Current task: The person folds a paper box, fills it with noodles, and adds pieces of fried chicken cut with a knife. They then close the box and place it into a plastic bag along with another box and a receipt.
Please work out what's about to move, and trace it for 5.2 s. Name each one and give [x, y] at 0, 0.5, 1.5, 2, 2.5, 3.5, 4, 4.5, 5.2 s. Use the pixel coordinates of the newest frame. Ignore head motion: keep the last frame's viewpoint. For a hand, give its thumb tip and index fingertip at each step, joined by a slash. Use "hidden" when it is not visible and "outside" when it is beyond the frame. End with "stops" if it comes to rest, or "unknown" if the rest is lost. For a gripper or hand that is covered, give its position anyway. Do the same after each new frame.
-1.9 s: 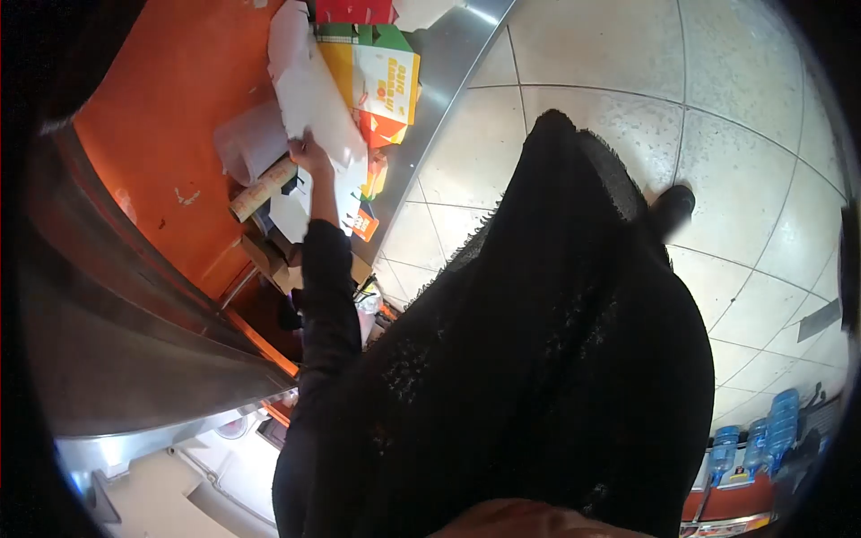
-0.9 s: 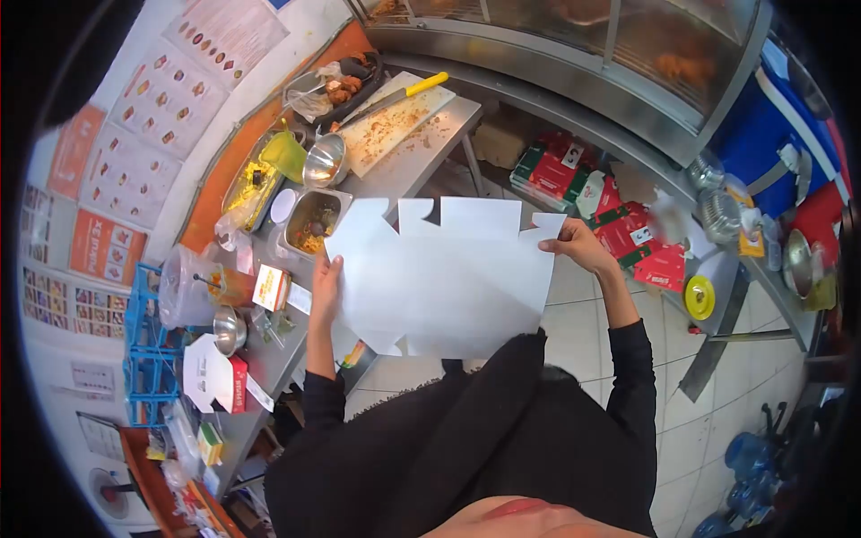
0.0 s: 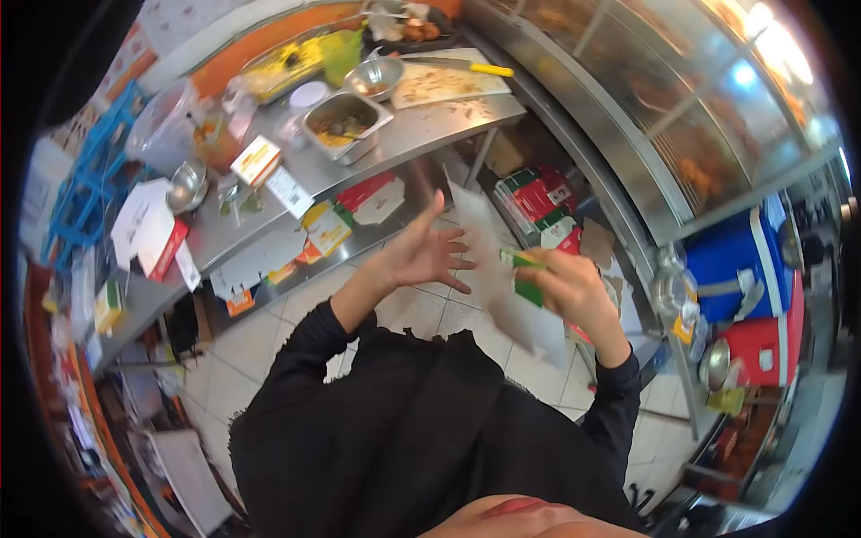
white paper food box with green and orange sides: [500, 276] [360, 213] [179, 170] [140, 167] [136, 198] [259, 319] [341, 321] [281, 292] [225, 187]
left hand: [438, 201]/[475, 236] [360, 199]/[368, 184] [203, 174]/[222, 168] [177, 188]/[186, 179] [194, 198]/[191, 184] [281, 313]/[301, 280] [357, 390]/[381, 381] [279, 292]/[293, 274] [229, 151]/[254, 130]
right hand: [541, 276]/[525, 268] [409, 252]/[407, 230] [244, 165]/[217, 150] [188, 194]/[170, 167] [146, 192]/[123, 188] [289, 367]/[261, 327] [411, 276]/[414, 247] [324, 370]/[307, 323] [255, 283]/[229, 248]

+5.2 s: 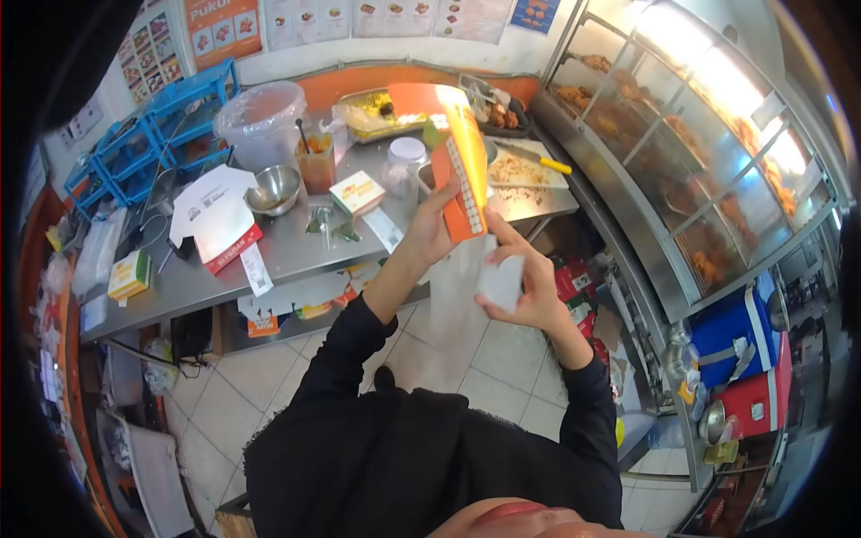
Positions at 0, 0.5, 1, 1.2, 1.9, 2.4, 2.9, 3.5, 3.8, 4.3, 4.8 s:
white paper food box with green and orange sides: [457, 208] [438, 147] [464, 120] [483, 119] [545, 127] [564, 190] [521, 288] [544, 220] [533, 221] [562, 194] [493, 193]
left hand: [451, 180]/[468, 172] [455, 177]/[456, 180] [498, 161]/[496, 156] [518, 160]/[518, 157] [575, 146]/[574, 137] [559, 162]/[556, 123] [509, 238]/[508, 243] [502, 180]/[505, 185] [569, 197]/[564, 186] [570, 264]/[577, 260] [556, 254]/[551, 228]
right hand: [481, 293]/[488, 258] [503, 214]/[489, 192] [507, 145]/[516, 117] [524, 131]/[514, 105] [582, 138]/[587, 125] [597, 189]/[599, 173] [557, 287]/[544, 279] [577, 256]/[582, 249] [549, 274]/[575, 258] [586, 180]/[601, 154] [534, 173]/[534, 161]

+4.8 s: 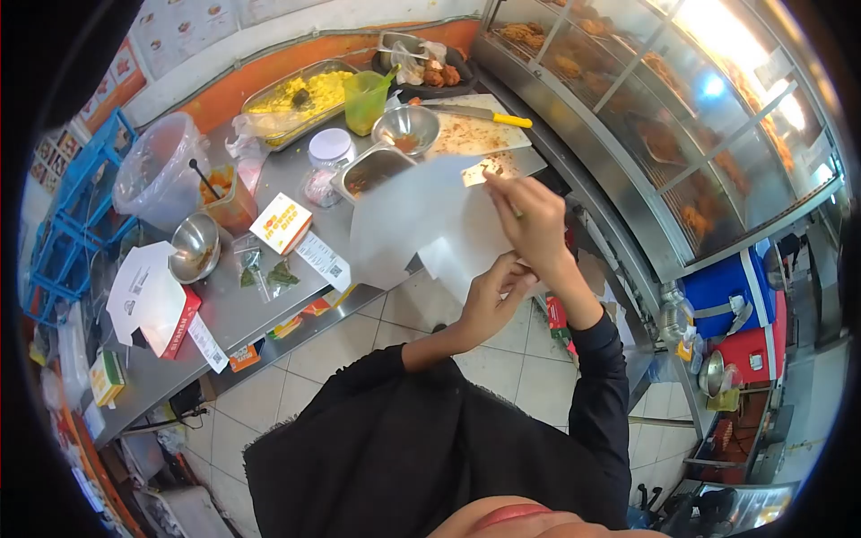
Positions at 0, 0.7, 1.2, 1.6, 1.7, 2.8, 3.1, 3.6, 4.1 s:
white paper food box with green and orange sides: [437, 226] [432, 239] [517, 346] [513, 393] [501, 369] [432, 348] [403, 308] [283, 281] [319, 257]
square steel food pan: [373, 172] [373, 172] [373, 172] [373, 172] [373, 172] [373, 172] [373, 172] [373, 172] [385, 191]
dark serving ladle: [390, 198] [390, 198] [390, 198] [390, 198] [390, 198] [390, 198] [390, 198] [380, 169] [423, 163]
left hand: [534, 291]/[524, 250] [477, 299]/[489, 289] [565, 364]/[565, 348] [531, 383]/[527, 367] [538, 375]/[534, 356] [391, 326]/[398, 331] [356, 315]/[364, 309] [259, 336]/[268, 327] [299, 308]/[299, 301]
right hand: [493, 192]/[490, 176] [482, 204]/[476, 186] [568, 380]/[576, 383] [574, 383]/[582, 381] [573, 373]/[580, 369] [477, 342]/[470, 328] [463, 279]/[445, 277] [390, 177]/[381, 167] [409, 166]/[416, 167]

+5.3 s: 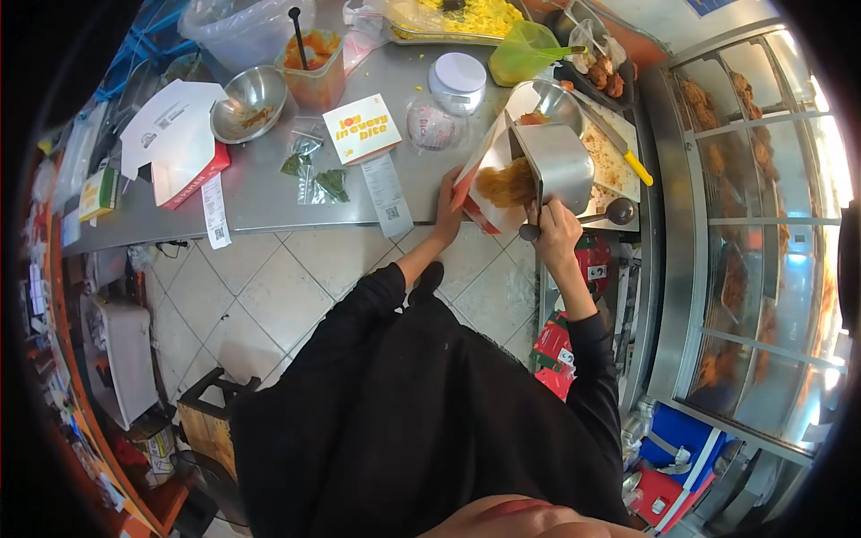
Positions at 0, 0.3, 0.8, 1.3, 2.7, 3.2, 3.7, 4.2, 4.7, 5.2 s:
square steel food pan: [552, 164] [548, 173] [556, 177] [602, 231] [702, 508] stops
dark serving ladle: [599, 215] [599, 221] [617, 231] [634, 289] [670, 518] [697, 529] hidden hidden hidden hidden
left hand: [465, 183]/[463, 168] [462, 178]/[463, 166] [461, 164]/[449, 154] [462, 203]/[462, 190] [559, 339]/[555, 335] [580, 365]/[575, 361] [580, 354]/[574, 356] [610, 340]/[616, 342] [290, 240]/[300, 224] [283, 187]/[303, 177]
right hand: [535, 205]/[543, 217] [535, 217]/[545, 230] [539, 228]/[550, 244] [636, 263]/[619, 272] [698, 525]/[692, 517] outside [692, 502]/[695, 506] [620, 366]/[628, 339] [441, 33]/[436, 17] outside

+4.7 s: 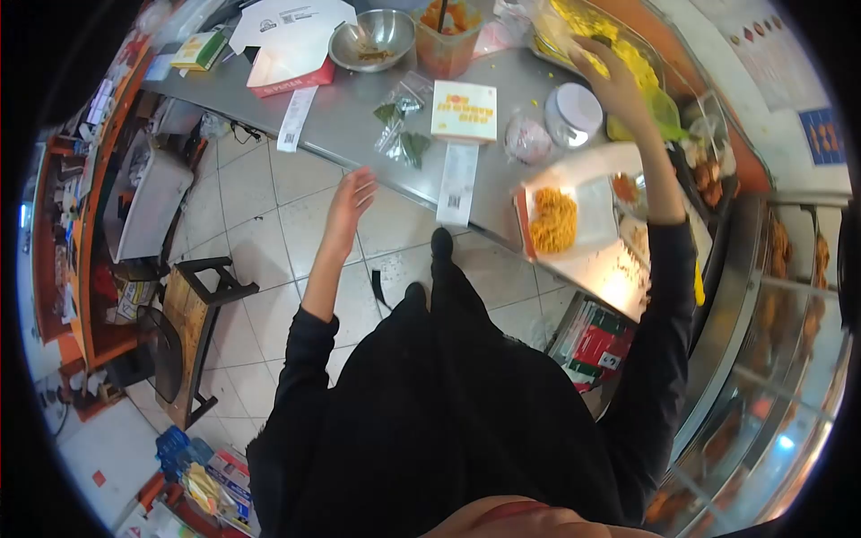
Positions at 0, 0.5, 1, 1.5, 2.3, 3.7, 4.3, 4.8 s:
sliding glass warmer door: [682, 522] [682, 522] [682, 522] [682, 522] [682, 522] [685, 534] outside outside
left hand: [349, 174]/[366, 167] [368, 124]/[391, 126] [439, 93]/[453, 102] [535, 37]/[529, 35] [485, 421]/[498, 421] [650, 378]/[660, 375] [686, 481]/[692, 493] [672, 509]/[679, 525]
right hand: [576, 55]/[579, 41] outside [536, 10]/outside [573, 37]/[567, 24] [563, 427]/[563, 356] [654, 530]/outside outside outside

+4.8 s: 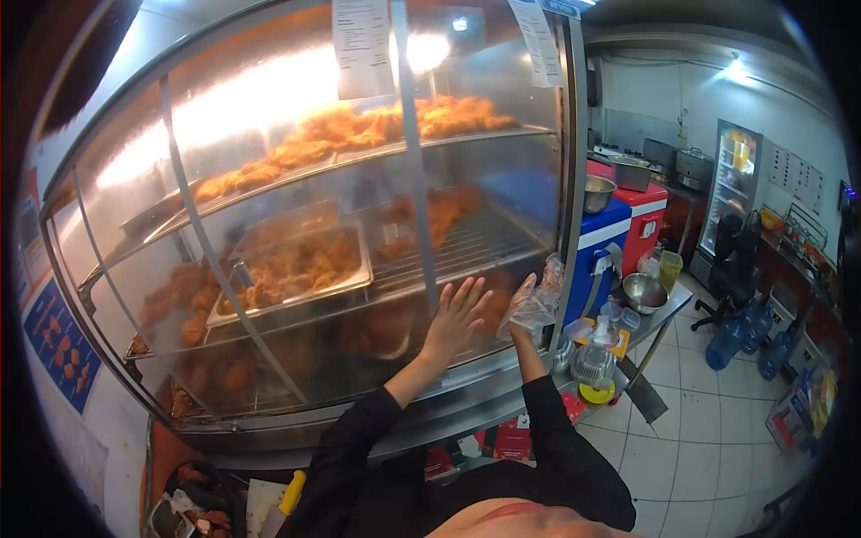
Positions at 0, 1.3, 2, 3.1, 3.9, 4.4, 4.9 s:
sliding glass warmer door: [491, 188] [428, 175] [288, 199] [291, 208] [430, 220] [426, 310] [426, 310]
piece of fried chicken: hidden hidden [436, 121] [469, 83] [604, 258] [393, 518] outside
left hand: [482, 322]/[489, 291] [422, 322]/[419, 306] [424, 340]/[420, 329] [420, 344]/[418, 332] [495, 362]/[496, 346] outside outside
right hand: [531, 274]/[552, 263] [493, 306]/[518, 270] [462, 101]/[455, 89] [488, 92]/[486, 72] [555, 264]/[529, 274] [383, 473]/[361, 462] [322, 537]/[306, 531]

